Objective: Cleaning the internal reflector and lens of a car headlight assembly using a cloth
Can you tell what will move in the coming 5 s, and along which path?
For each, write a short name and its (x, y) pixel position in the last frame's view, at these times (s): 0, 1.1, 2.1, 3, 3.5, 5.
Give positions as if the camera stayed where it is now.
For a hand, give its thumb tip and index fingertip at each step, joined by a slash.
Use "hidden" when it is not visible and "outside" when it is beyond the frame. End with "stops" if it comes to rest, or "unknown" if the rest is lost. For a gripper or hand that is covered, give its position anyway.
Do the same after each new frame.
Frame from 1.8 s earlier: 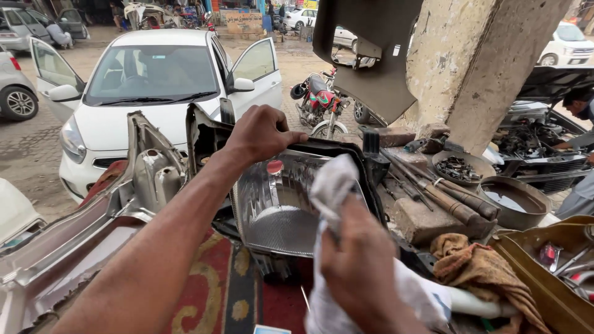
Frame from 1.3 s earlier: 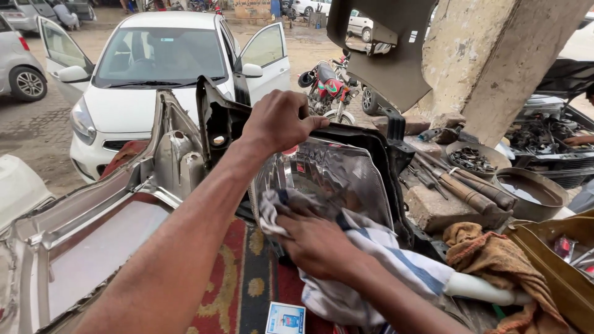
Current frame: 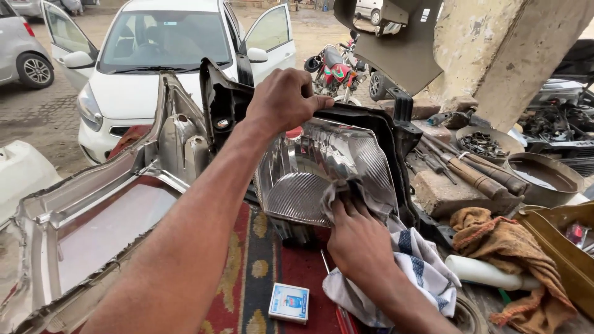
white cloth with blue stripes: (394, 260) (313, 242) (312, 245) (312, 255) (334, 258) (312, 240)
right hand: (339, 222)/(332, 204) (305, 165)/(308, 144) (285, 197)/(266, 192) (281, 210)/(268, 208) (305, 189)/(295, 182) (298, 181)/(299, 173)

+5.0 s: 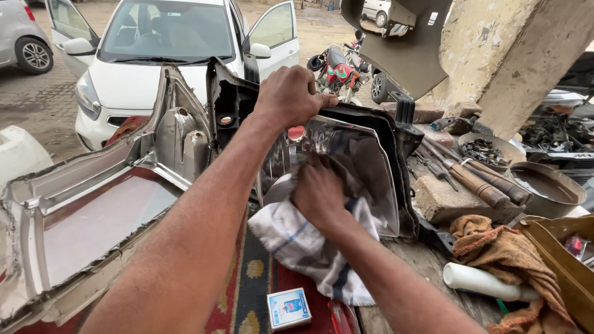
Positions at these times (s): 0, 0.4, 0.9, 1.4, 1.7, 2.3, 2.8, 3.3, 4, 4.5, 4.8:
white cloth with blue stripes: (311, 241) (349, 270) (358, 279) (319, 252) (349, 267) (351, 270) (319, 244) (313, 227) (314, 241) (319, 243) (301, 258)
right hand: (299, 181)/(301, 173) (354, 230)/(358, 226) (365, 201)/(361, 198) (300, 199)/(293, 184) (345, 220)/(337, 197) (347, 231)/(339, 225) (302, 187)/(313, 183) (298, 170)/(293, 167) (290, 186)/(288, 161) (301, 191)/(296, 170) (284, 192)/(275, 169)

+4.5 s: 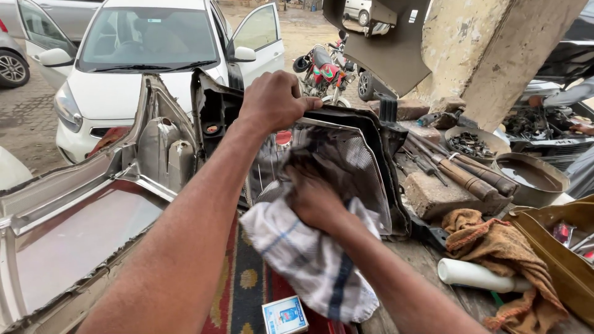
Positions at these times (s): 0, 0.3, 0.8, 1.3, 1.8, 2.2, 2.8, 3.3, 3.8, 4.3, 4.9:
white cloth with blue stripes: (311, 246) (293, 263) (278, 250) (319, 258) (289, 255) (289, 264) (326, 250) (315, 247) (303, 247) (299, 250) (306, 253)
right hand: (290, 194)/(284, 173) (273, 197)/(262, 173) (264, 196)/(261, 169) (319, 209)/(309, 196) (273, 190)/(271, 162) (269, 215)/(247, 178) (308, 185)/(306, 158) (284, 188)/(277, 159) (273, 188)/(270, 161) (275, 190)/(273, 163) (280, 200)/(277, 181)

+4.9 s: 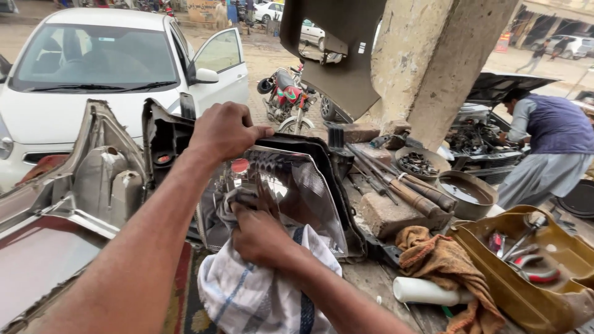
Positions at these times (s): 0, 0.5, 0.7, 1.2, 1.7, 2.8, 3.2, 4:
white cloth with blue stripes: (265, 283) (287, 287) (327, 284) (284, 270) (266, 261) (270, 273) stops
right hand: (236, 230)/(232, 209) (258, 230)/(239, 231) (297, 222)/(275, 225) (255, 210)/(237, 193) (241, 203)/(232, 189) (236, 221)/(225, 199) (238, 217)/(227, 195) (243, 220)/(227, 200)

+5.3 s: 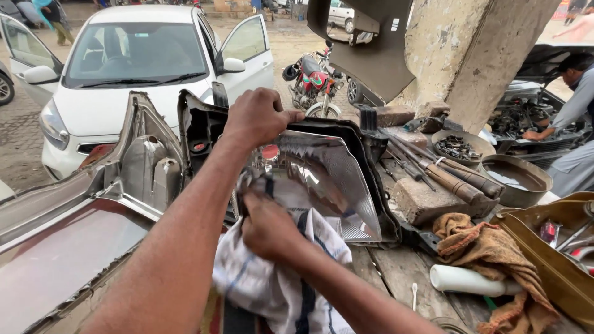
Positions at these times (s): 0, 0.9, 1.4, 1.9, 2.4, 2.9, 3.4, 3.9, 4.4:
white cloth with blue stripes: (278, 269) (311, 263) (317, 239) (329, 241) (341, 247) (324, 229) (324, 230) (354, 267) (353, 257)
right hand: (247, 218)/(238, 201) (294, 206)/(283, 195) (354, 169)/(337, 134) (326, 196)/(311, 171) (327, 201)/(316, 184) (293, 185)/(276, 168) (296, 190)/(281, 164) (339, 219)/(336, 205) (337, 214)/(338, 205)

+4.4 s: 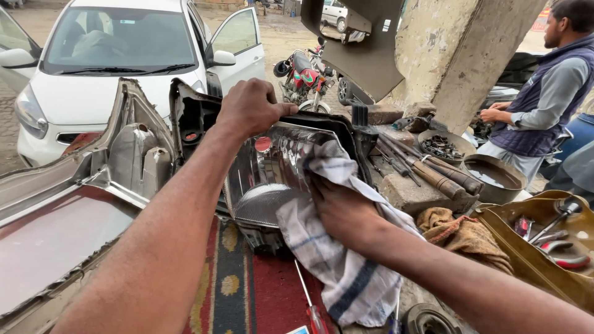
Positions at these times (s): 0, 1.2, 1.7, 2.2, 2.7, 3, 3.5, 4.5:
white cloth with blue stripes: (343, 246) (323, 257) (345, 271) (323, 250) (325, 253) (331, 258) (314, 274) (279, 234)
left hand: (298, 109)/(276, 114) (297, 108)/(276, 111) (293, 93)/(259, 106) (287, 95)/(273, 117) (273, 71)/(270, 112) (273, 78)/(271, 115) (276, 85)/(255, 119) (270, 56)/(276, 105)
right hand: (328, 205)/(329, 197) (290, 199)/(282, 193) (352, 206)/(313, 201) (335, 185)/(333, 190) (340, 211)/(345, 214) (344, 204)/(351, 210) (301, 251)/(281, 218) (275, 179)/(271, 153)

